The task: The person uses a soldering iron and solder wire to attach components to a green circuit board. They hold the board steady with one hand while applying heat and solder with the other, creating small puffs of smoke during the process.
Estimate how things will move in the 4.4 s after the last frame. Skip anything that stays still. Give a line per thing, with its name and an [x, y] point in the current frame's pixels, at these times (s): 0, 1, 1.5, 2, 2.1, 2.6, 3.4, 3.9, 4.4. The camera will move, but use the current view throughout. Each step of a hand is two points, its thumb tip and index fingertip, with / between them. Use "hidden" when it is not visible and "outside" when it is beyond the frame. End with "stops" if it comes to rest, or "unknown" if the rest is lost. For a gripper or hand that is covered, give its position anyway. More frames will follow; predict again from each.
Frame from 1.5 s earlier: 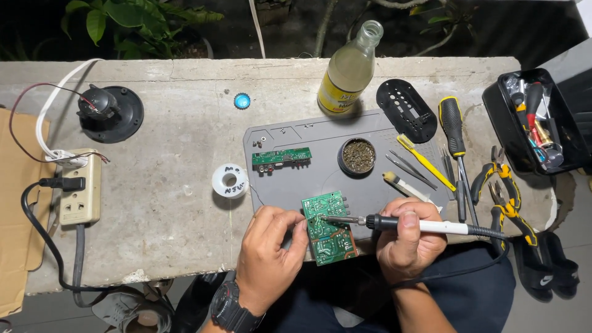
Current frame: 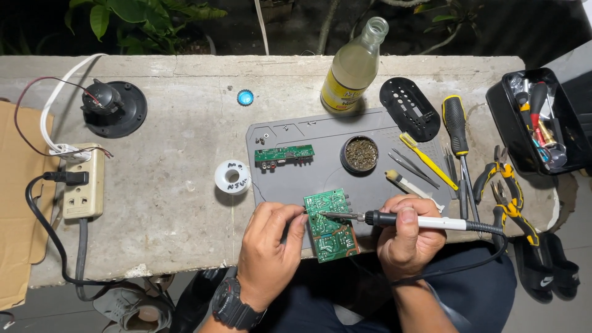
soldering iron with white and black handle: [402, 220] [414, 218] [410, 223] [412, 234] [411, 234] [408, 235] stops
left hand: [302, 217]/[302, 212] [295, 220]/[295, 218] [302, 222]/[299, 224] stops
right hand: [408, 212]/[399, 214] [422, 211]/[411, 212] [417, 213]/[404, 217] [420, 228]/[408, 225] [418, 228]/[406, 225] [413, 228]/[403, 225] stops

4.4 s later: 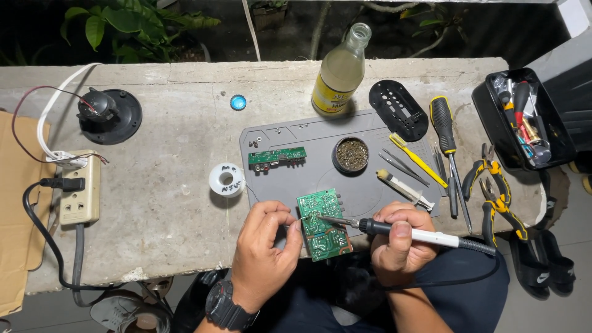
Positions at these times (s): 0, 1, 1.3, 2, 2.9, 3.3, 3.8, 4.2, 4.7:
right hand: [402, 223]/[393, 221] [411, 220]/[397, 221] [408, 221]/[396, 221] [407, 220]/[395, 220] [406, 220]/[395, 219] [406, 220]/[395, 220] [406, 220]/[394, 220] [405, 219]/[393, 219] [414, 217]/[400, 219]

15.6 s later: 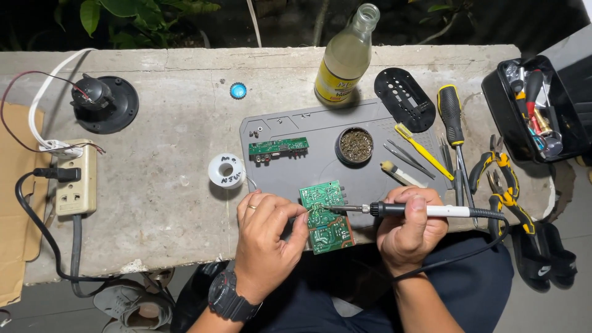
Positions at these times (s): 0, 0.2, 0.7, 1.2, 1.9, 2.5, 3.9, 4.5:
thin solder wire: [308, 212] [308, 211] [309, 211] [307, 210] [311, 210] [312, 210] [255, 182] [254, 183]
left hand: [303, 214]/[302, 217] [303, 214]/[303, 217] [303, 214]/[304, 217] [302, 213]/[303, 215] [307, 214]/[308, 212] [308, 214]/[308, 214] [296, 209]/[300, 204] [295, 208]/[295, 206]

